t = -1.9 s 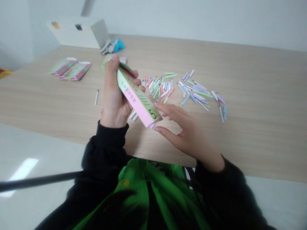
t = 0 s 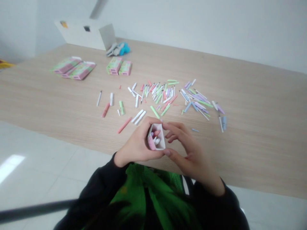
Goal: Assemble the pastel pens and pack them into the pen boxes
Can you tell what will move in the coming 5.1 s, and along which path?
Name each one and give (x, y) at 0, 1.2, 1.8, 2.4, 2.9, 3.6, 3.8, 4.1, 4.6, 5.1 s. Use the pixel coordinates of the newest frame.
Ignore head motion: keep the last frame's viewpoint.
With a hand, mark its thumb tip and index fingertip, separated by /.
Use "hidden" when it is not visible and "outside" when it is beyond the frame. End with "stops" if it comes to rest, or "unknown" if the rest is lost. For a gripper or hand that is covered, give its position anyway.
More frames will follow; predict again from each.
pink and green pen box: (156, 137) (154, 145) (151, 147) (148, 146) (149, 145) (149, 144) (153, 141) (148, 139) (149, 145) (149, 148)
white pen with pointed tip: (157, 141) (150, 147) (148, 150) (151, 150) (140, 145) (142, 137) (145, 135) (141, 133) (143, 136) (145, 141)
thin white pen refill: hidden (170, 133) (151, 136) hidden hidden hidden hidden hidden hidden hidden
left hand: (167, 151)/(164, 125) (158, 161)/(161, 130) (157, 167)/(157, 132) (159, 161)/(159, 131) (147, 160)/(148, 130) (153, 144)/(142, 121) (152, 143)/(150, 126) (150, 135)/(138, 134) (147, 143)/(145, 133) (153, 150)/(145, 129)
right hand: (163, 152)/(161, 127) (188, 138)/(190, 142) (161, 135)/(155, 145) (157, 135)/(156, 141) (168, 142)/(162, 133) (159, 147)/(163, 134) (159, 145)/(164, 130) (157, 145)/(161, 127) (154, 146)/(153, 142) (163, 145)/(145, 146)

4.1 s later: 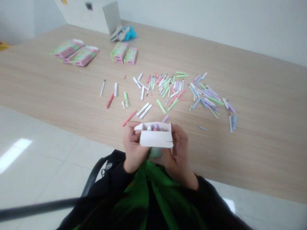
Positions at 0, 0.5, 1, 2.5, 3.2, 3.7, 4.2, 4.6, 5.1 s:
pink and green pen box: (156, 136) (158, 142) (159, 146) (160, 151) (162, 145) (164, 150) (160, 147) (161, 143) (165, 145)
white pen with pointed tip: (149, 128) (151, 133) (154, 138) hidden (163, 130) (176, 133) (179, 124) (183, 116) (168, 120)
left hand: (158, 132)/(145, 129) (154, 140)/(155, 130) (161, 148)/(155, 126) (161, 148)/(161, 131) (158, 144)/(161, 132) (159, 148)/(162, 135) (156, 146)/(159, 131) (158, 144)/(162, 124) (160, 144)/(163, 128)
right hand: (165, 142)/(172, 125) (162, 143)/(163, 140) (176, 145)/(157, 146) (162, 136)/(162, 144) (171, 128)/(174, 129) (185, 128)/(183, 134) unknown

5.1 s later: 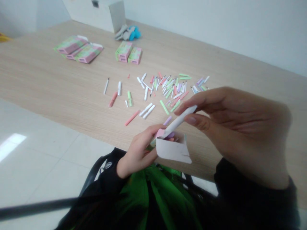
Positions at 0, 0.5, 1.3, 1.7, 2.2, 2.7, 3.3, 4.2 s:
pink and green pen box: (170, 146) (165, 143) (163, 142) (162, 136) (165, 139) (161, 146) (155, 146) (159, 144)
white pen with pointed tip: (178, 121) (164, 133) (162, 134) (187, 110) (191, 103) (188, 111) (188, 113) (198, 113)
left hand: (165, 145)/(169, 129) (161, 140)/(161, 128) (164, 137)/(166, 133) (165, 137)/(169, 122) (172, 133)/(173, 134) (168, 135)/(169, 141) (167, 135)/(163, 142) (169, 135)/(169, 140)
right hand: (186, 116)/(184, 108) (172, 132)/(165, 135) (171, 133)/(166, 140) (198, 100)/(198, 99) (197, 90)/(201, 89) (183, 106)/(191, 113) (182, 115)/(185, 111) (196, 114)/(198, 100)

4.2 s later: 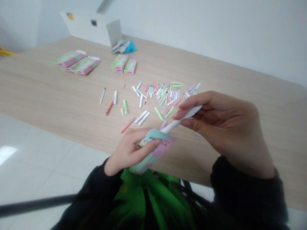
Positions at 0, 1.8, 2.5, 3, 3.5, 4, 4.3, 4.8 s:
pink and green pen box: (151, 150) (156, 137) (157, 146) (151, 147) (154, 148) (154, 158) (153, 156) (150, 154)
white pen with pointed tip: (180, 119) (240, 82) (201, 103) (209, 107) (193, 122) (180, 135) (172, 139) (153, 142)
white pen barrel: hidden hidden (156, 146) (144, 149) (149, 151) (147, 160) (148, 158) (147, 156)
left hand: (160, 141)/(160, 146) (160, 140)/(162, 131) (164, 152)/(161, 140) (164, 158)/(166, 129) (168, 169)/(165, 134) (167, 162)/(161, 139) (167, 161)/(160, 140) (162, 150)/(156, 135)
right hand: (180, 120)/(179, 109) (223, 81)/(255, 43) (196, 103)/(218, 85) unknown

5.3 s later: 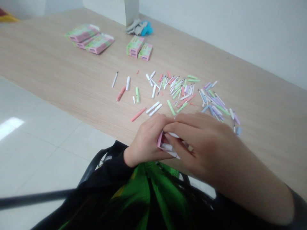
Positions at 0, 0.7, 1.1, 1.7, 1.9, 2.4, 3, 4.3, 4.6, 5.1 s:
pink and green pen box: (166, 144) (171, 145) (169, 149) (174, 145) (175, 142) (168, 132) (179, 130) (170, 117) (172, 119) (168, 117)
white pen barrel: (166, 147) (166, 150) (172, 146) (182, 139) (189, 130) (221, 107) (204, 108) (194, 111) (192, 114) (187, 113)
left hand: (186, 154)/(178, 128) (185, 164)/(183, 129) (187, 167)/(186, 134) (185, 160)/(187, 129) (184, 157)/(189, 129) (177, 137)/(186, 118) (187, 134)/(202, 109) (186, 108)/(184, 104) (194, 114)/(184, 108) (184, 109)/(182, 106)
right hand: (174, 135)/(166, 141) (189, 139)/(176, 144) unknown

